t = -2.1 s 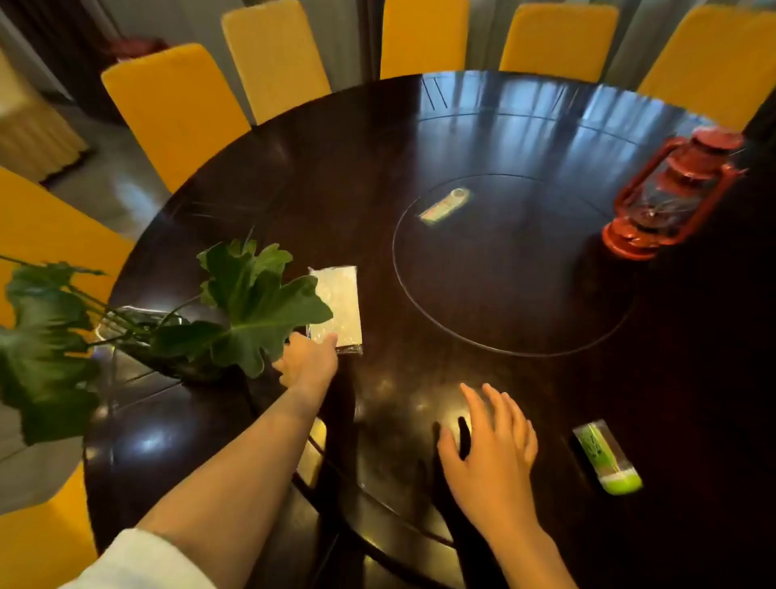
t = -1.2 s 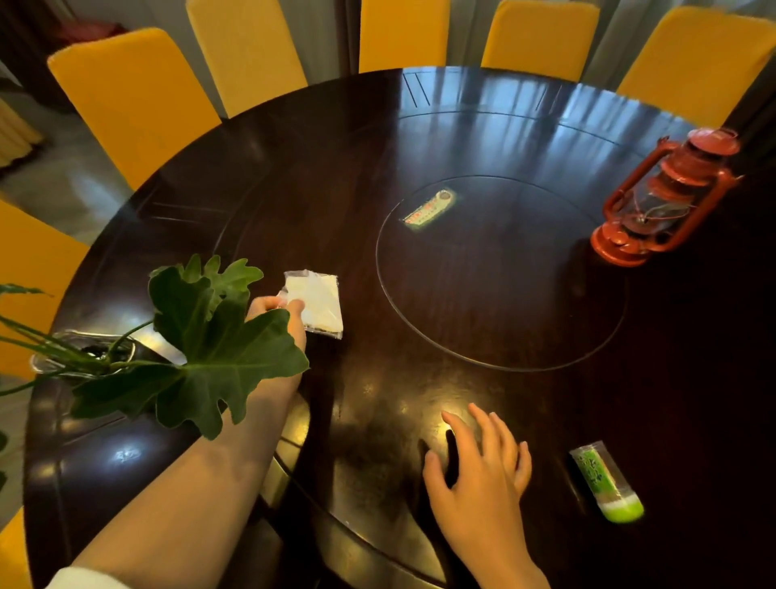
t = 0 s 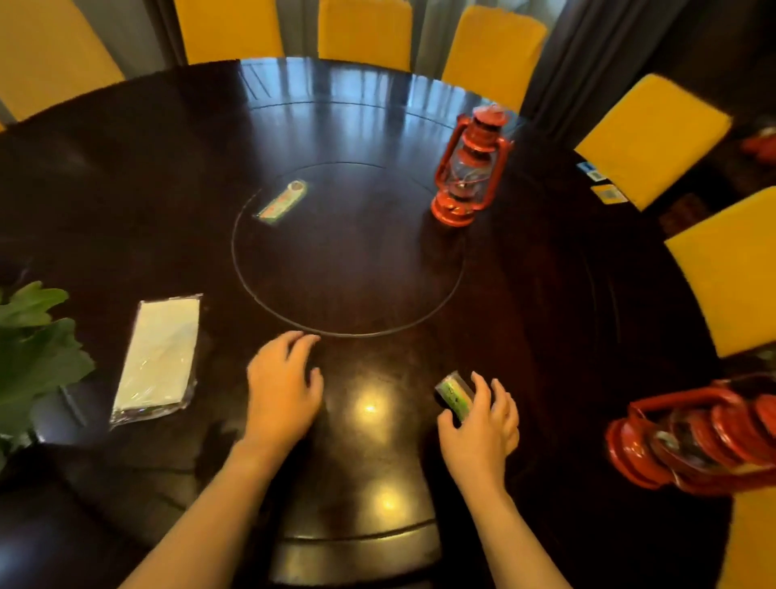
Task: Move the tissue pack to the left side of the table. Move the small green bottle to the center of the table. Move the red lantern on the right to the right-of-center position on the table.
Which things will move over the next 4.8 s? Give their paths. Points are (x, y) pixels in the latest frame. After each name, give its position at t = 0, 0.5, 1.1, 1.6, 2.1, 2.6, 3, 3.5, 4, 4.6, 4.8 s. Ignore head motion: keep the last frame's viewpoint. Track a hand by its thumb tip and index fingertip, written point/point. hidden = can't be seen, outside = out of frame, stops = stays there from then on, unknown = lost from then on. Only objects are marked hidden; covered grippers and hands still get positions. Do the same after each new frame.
small bottle with green cap: (457, 396) (464, 401) (508, 385) (507, 393) stops
left hand: (315, 373)/(312, 339) (447, 414)/(465, 376) (468, 419)/(459, 366) (406, 449)/(377, 404) (406, 470)/(367, 419) (411, 460)/(368, 412) (459, 459)/(431, 408) (465, 463)/(439, 420) (466, 463)/(441, 418) (461, 463)/(438, 426) (462, 463)/(438, 424)
right hand: (447, 415)/(475, 378) (458, 418)/(484, 390) (490, 391)/(512, 370) (490, 399)/(514, 376) (540, 444)/(565, 411) (724, 423)/(740, 403) outside outside (734, 430)/outside (725, 425)/outside (733, 427)/outside

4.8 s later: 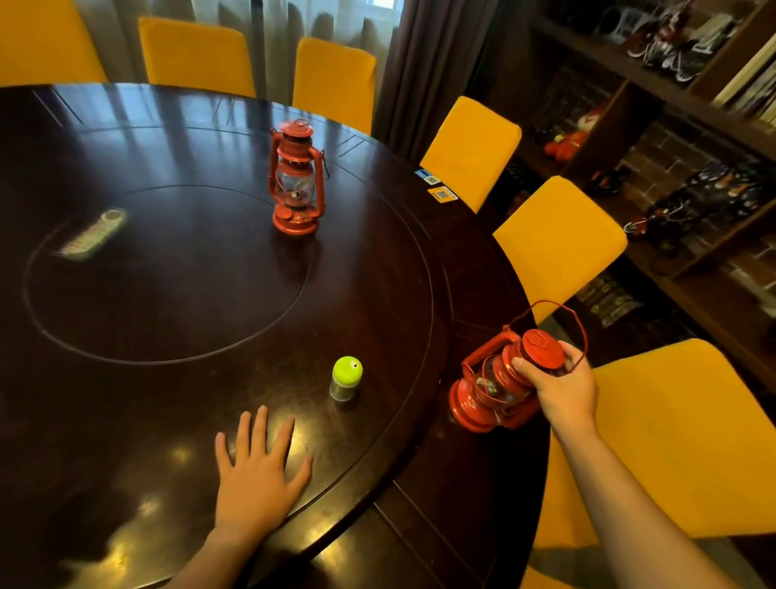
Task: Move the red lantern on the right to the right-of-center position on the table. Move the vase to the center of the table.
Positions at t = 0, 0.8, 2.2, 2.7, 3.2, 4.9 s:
red lantern with raised wire handle: (504, 381) (464, 278) (355, 243) (351, 237) (352, 239) hidden
left hand: (308, 457)/(287, 427) (303, 453)/(285, 426) (247, 419)/(222, 393) (253, 417)/(228, 390) (249, 418)/(225, 389) outside
right hand: (510, 360)/(549, 341) (472, 236)/(505, 209) (344, 212)/(377, 190) (338, 207)/(362, 184) (336, 212)/(378, 180) outside

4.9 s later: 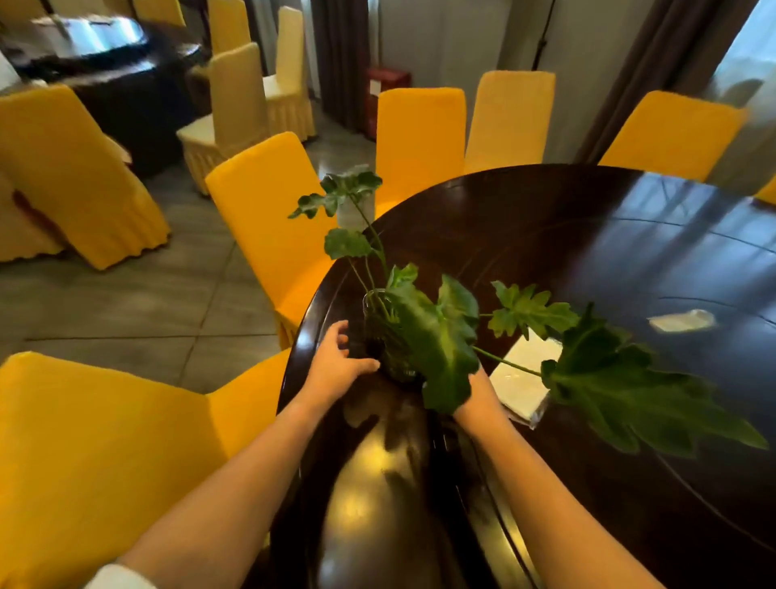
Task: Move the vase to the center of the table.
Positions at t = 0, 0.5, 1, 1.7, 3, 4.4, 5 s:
glass vase with leafy green plant: (390, 338) (385, 322) (400, 314) (656, 329) outside outside outside
left hand: (378, 368)/(349, 326) (377, 342)/(379, 320) (391, 328)/(387, 297) (661, 344)/(635, 299) outside outside outside

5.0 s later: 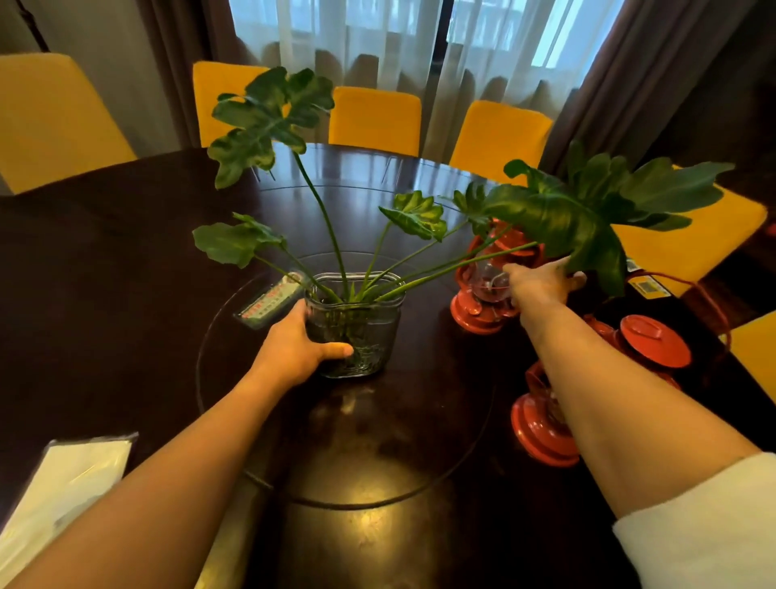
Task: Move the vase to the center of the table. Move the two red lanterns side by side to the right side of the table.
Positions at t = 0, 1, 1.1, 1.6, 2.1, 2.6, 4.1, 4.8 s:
red lantern with raised wire handle: (594, 389) (594, 389) (594, 389) (594, 389) (594, 389) hidden (591, 388) outside
red lantern with lowered wire handle: (495, 279) (491, 284) (490, 284) (492, 305) (502, 405) (660, 524) (739, 393) outside
left hand: (353, 348)/(331, 309) (357, 347)/(330, 310) (357, 345)/(329, 309) (357, 362)/(297, 312) (350, 476)/(295, 413) (399, 489)/(360, 431) (698, 416)/(671, 413) outside
right hand: (508, 263)/(534, 263) (500, 259)/(505, 275) (501, 263)/(504, 279) (514, 279)/(515, 306) (538, 380)/(542, 410) outside outside outside

